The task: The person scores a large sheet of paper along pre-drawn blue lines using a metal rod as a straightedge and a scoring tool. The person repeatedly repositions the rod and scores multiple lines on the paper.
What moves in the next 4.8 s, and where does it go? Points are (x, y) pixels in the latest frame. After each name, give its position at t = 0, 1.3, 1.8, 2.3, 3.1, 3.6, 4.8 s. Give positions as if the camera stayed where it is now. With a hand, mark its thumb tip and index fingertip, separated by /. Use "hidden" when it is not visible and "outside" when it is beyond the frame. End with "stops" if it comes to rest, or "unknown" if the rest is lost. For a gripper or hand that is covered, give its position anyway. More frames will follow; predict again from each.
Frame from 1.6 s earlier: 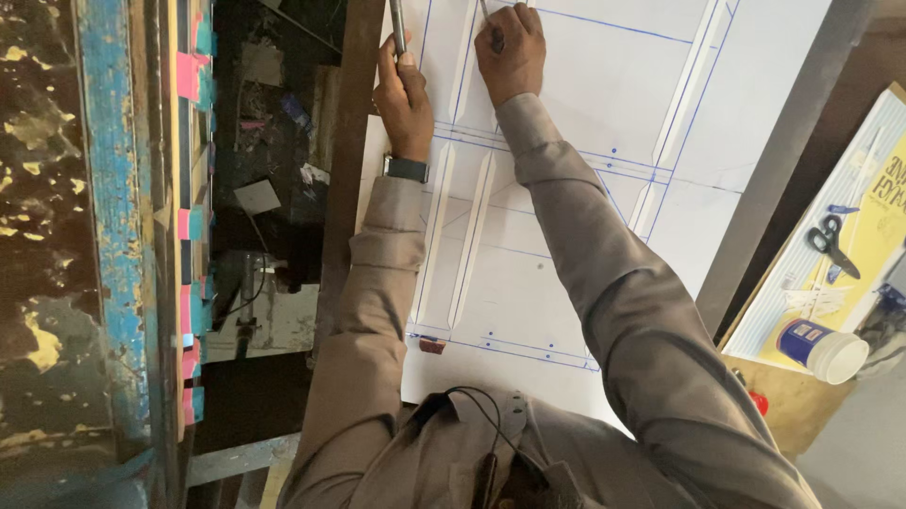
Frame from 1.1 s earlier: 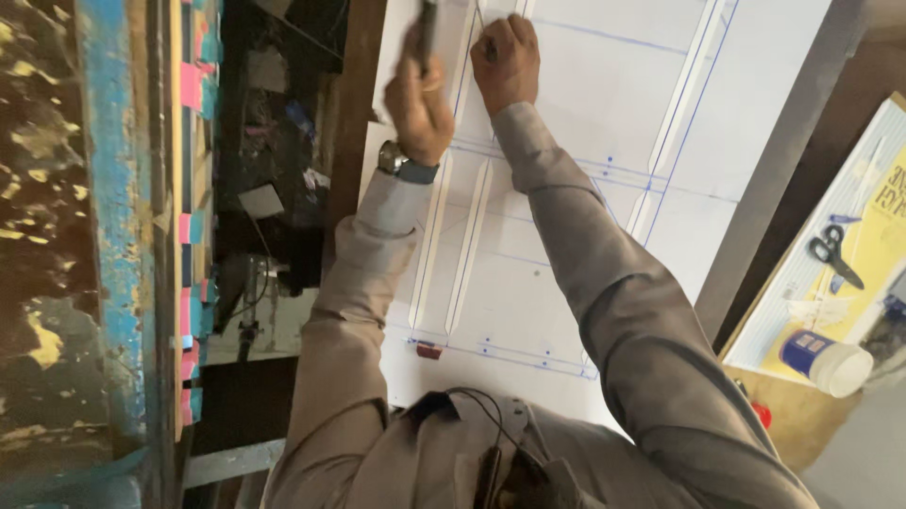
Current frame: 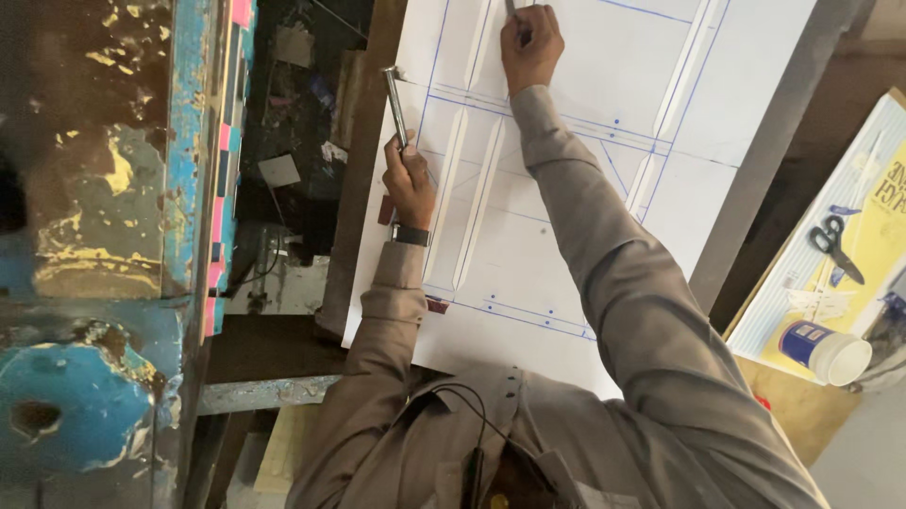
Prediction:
steel rod with a flared head: (396, 110) (401, 116) (403, 108) (401, 104) (405, 121) (411, 201) (431, 229)
flat metal scoring tool: (510, 9) hidden (509, 16) (495, 53) (482, 143) (475, 196) (481, 207)
left hand: (410, 145)/(412, 132) (413, 151)/(416, 135) (414, 148)/(415, 132) (411, 144)/(412, 127) (415, 153)/(414, 132) (437, 229)/(429, 210) (433, 264)/(430, 247)
right hand: (513, 17)/(520, 20) outside/(520, 8) (512, 30)/(516, 34) (499, 71)/(505, 77) (498, 105)/(503, 108) (487, 212)/(493, 217) (482, 208)/(488, 219)

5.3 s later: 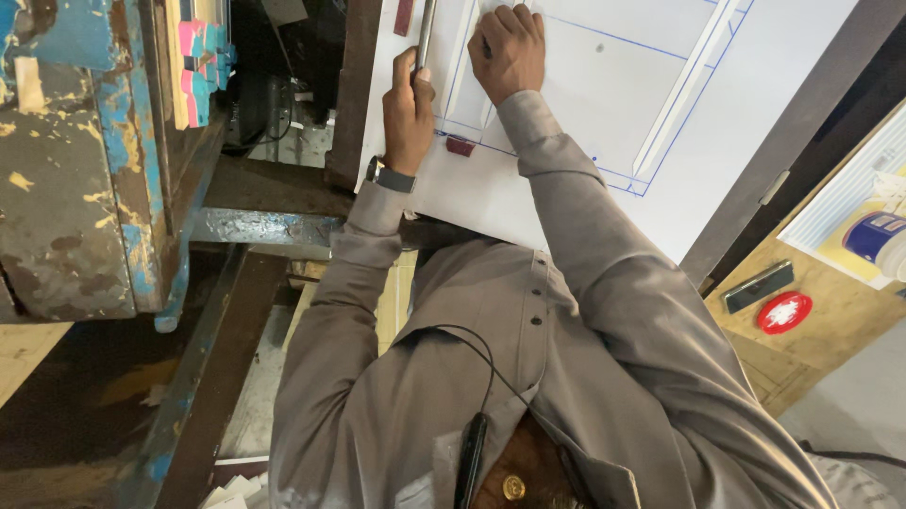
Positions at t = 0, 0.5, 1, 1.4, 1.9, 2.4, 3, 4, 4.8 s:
steel rod with a flared head: (426, 31) (440, 24) (444, 20) (450, 8) outside outside outside outside (410, 19)
flat metal scoring tool: (477, 14) hidden hidden hidden hidden hidden hidden hidden outside
left hand: (424, 73)/(419, 51) (433, 65)/(426, 40) (437, 52)/(429, 25) (441, 41)/(435, 4) (435, 31)/outside (411, 36)/(402, 3) (419, 25)/outside (406, 40)/(405, 11) (420, 41)/(408, 10)
right hand: (480, 27)/(488, 40) (478, 31)/(487, 42) (482, 36)/(490, 47) (479, 34)/(485, 41) (487, 33)/(493, 44) outside outside outside outside

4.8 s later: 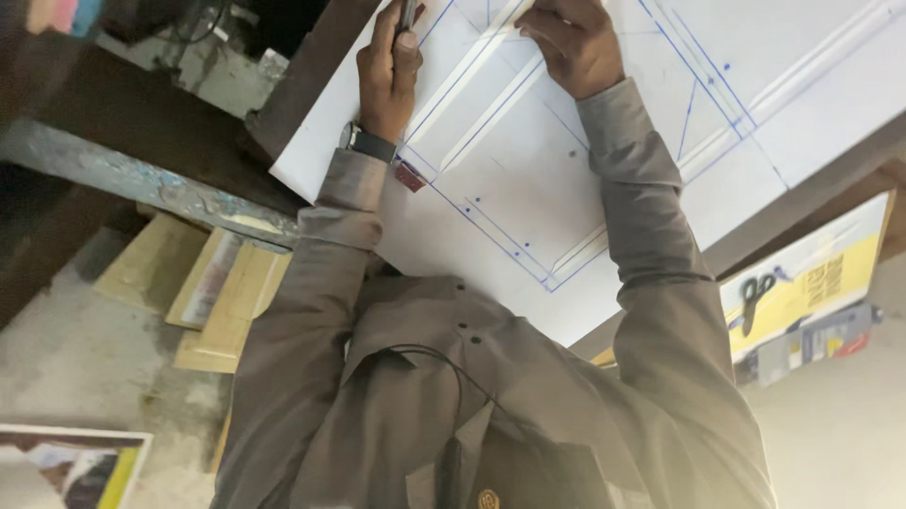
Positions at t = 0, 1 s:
steel rod with a flared head: (408, 14) (471, 63)
left hand: (409, 45)/(409, 2) (470, 125)/(447, 75)

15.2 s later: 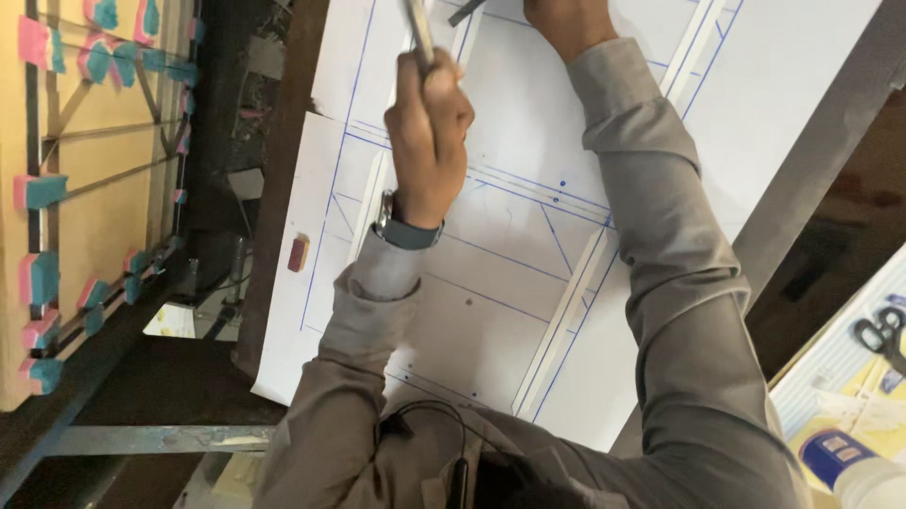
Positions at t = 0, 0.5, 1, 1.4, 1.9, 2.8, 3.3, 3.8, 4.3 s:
steel rod with a flared head: (419, 28) (402, 161) (482, 259) (475, 232) stops
flat metal scoring tool: hidden hidden hidden (441, 175) (415, 187) (414, 185) (413, 182) (412, 190) (408, 187)
left hand: (433, 96)/(450, 94) (446, 207)/(460, 216) (496, 289)/(502, 289) (492, 271)/(495, 267) (492, 276)/(496, 275) stops

